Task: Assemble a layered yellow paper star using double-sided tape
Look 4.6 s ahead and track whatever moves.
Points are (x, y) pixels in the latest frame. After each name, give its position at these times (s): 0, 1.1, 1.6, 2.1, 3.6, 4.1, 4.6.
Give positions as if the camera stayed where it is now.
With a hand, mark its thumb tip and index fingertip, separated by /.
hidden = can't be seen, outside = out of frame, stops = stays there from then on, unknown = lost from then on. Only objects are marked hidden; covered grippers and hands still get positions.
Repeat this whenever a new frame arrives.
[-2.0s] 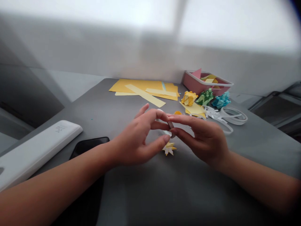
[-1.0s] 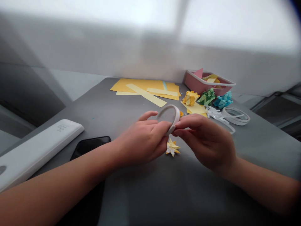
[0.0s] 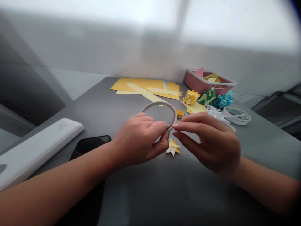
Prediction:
white double-sided tape roll: (159, 118) (134, 116) (136, 118) stops
layered yellow paper star: (172, 147) (171, 146) (169, 139) (168, 138) (166, 130) (163, 130) (164, 129)
left hand: (165, 132)/(156, 143) (148, 122)/(138, 129) (177, 149)/(174, 132) (170, 142)/(172, 134) (170, 133)/(167, 128) (165, 134)/(168, 125) (171, 133)/(164, 121)
right hand: (178, 133)/(173, 132) (168, 146)/(169, 129) (168, 141)/(167, 128) (173, 128)/(173, 128) (172, 133)/(174, 116) (170, 133)/(176, 121) (171, 132)/(174, 122)

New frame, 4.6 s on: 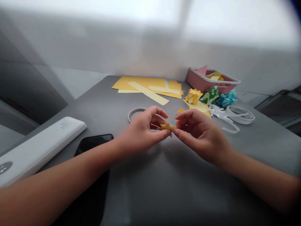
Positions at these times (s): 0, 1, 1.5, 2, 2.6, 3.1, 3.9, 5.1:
white double-sided tape roll: (139, 116) (146, 107) (149, 103) (157, 108) (169, 115) (172, 115) (168, 117) hidden
layered yellow paper star: (167, 128) (169, 143) stops
left hand: (174, 132)/(167, 120) (156, 126)/(154, 121) (147, 112)/(145, 114) (164, 120)/(161, 123) (173, 131)/(172, 127) (173, 133)/(179, 129) (172, 130)/(171, 132) (150, 126)/(153, 125)
right hand: (174, 131)/(177, 121) (177, 122)/(181, 124) (192, 111)/(192, 126) (207, 96)/(180, 109) (187, 125)/(184, 115) (186, 129)/(181, 119) (182, 131)/(181, 129) (170, 144)/(176, 144)

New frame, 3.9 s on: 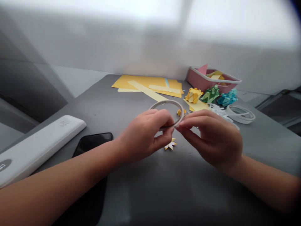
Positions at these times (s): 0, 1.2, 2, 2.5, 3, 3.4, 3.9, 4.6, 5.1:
white double-sided tape roll: (167, 116) hidden (136, 117) stops
layered yellow paper star: (170, 143) (170, 143) (166, 132) (166, 129) (167, 130) (167, 130) (164, 130) (166, 131) (167, 128)
left hand: (171, 129)/(170, 131) (150, 124)/(152, 124) (170, 136)/(169, 127) (174, 132)/(170, 124) (172, 132)/(165, 122) (173, 134)/(165, 125) (167, 135)/(164, 128) (169, 136)/(166, 126) (170, 130)/(162, 121)
right hand: (181, 130)/(180, 128) (169, 143)/(175, 143) (173, 131)/(175, 130) (175, 131)/(177, 133) (177, 131)/(177, 124) (177, 131)/(177, 123) (175, 132)/(173, 123) (175, 134)/(174, 124) (178, 133)/(172, 119)

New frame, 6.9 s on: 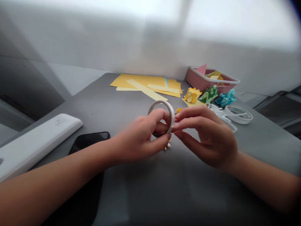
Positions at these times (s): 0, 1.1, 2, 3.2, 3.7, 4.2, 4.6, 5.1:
white double-sided tape roll: (161, 119) (168, 121) hidden (131, 116) stops
layered yellow paper star: (167, 146) (167, 146) (167, 146) (168, 125) (166, 124) (169, 128) stops
left hand: (170, 137)/(171, 131) (178, 133)/(175, 137) (145, 119)/(143, 119) (171, 126)/(165, 120) (168, 125)/(163, 120) (171, 127)/(166, 123) stops
right hand: (179, 132)/(174, 130) (183, 126)/(179, 132) (172, 130)/(171, 130) (173, 127)/(171, 128) (178, 126)/(177, 115) (178, 131)/(176, 118) stops

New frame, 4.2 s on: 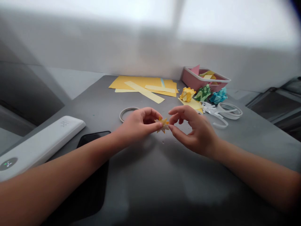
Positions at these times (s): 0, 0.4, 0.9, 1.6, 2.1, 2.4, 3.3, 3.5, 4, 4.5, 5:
white double-sided tape roll: (130, 116) (130, 116) (130, 116) (130, 116) (130, 116) (130, 116) (141, 111) (161, 115) (158, 118) (158, 117) (158, 112)
layered yellow paper star: (163, 124) (163, 125) (163, 125) (159, 126) (161, 127) (162, 131) (163, 139) stops
left hand: (166, 124)/(161, 121) (166, 125)/(162, 122) (167, 125)/(161, 121) (165, 128)/(158, 119) (167, 130)/(160, 120) (166, 134)/(161, 120) (144, 117)/(140, 121) (164, 121)/(160, 124) (167, 131)/(166, 130) (165, 128)/(161, 131) (158, 115)/(155, 120)
right hand: (172, 128)/(170, 116) (172, 126)/(170, 115) (172, 126)/(170, 117) (169, 125)/(172, 117) (170, 131)/(171, 127) (178, 128)/(173, 124) (173, 123)/(175, 129) (171, 125)/(168, 121) (173, 125)/(167, 122) (171, 124)/(170, 126) (175, 120)/(175, 125)

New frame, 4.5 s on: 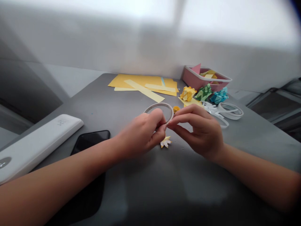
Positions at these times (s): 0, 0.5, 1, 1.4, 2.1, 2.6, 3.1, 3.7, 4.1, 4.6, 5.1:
white double-sided tape roll: (159, 117) (159, 112) (142, 113) (130, 114) stops
layered yellow paper star: (165, 141) (165, 141) (165, 141) (165, 141) (165, 141) (165, 141) (165, 141) (164, 132) (159, 121) stops
left hand: (165, 128)/(162, 131) (159, 115)/(156, 120) (143, 118)/(141, 117) (168, 126)/(166, 117) (166, 127)/(158, 119) (167, 128)/(158, 119) (158, 117)/(154, 110) (166, 129)/(158, 124) (163, 122)/(157, 116) (166, 124)/(160, 116) (165, 125)/(158, 115)
right hand: (172, 124)/(171, 127) (176, 120)/(177, 125) (167, 137)/(165, 131) (168, 126)/(167, 123) (170, 125)/(167, 122) (166, 127)/(167, 123) (166, 125)/(170, 125) (167, 129)/(165, 116) (169, 122)/(170, 120) (167, 126)/(168, 126) (167, 123)/(166, 125)

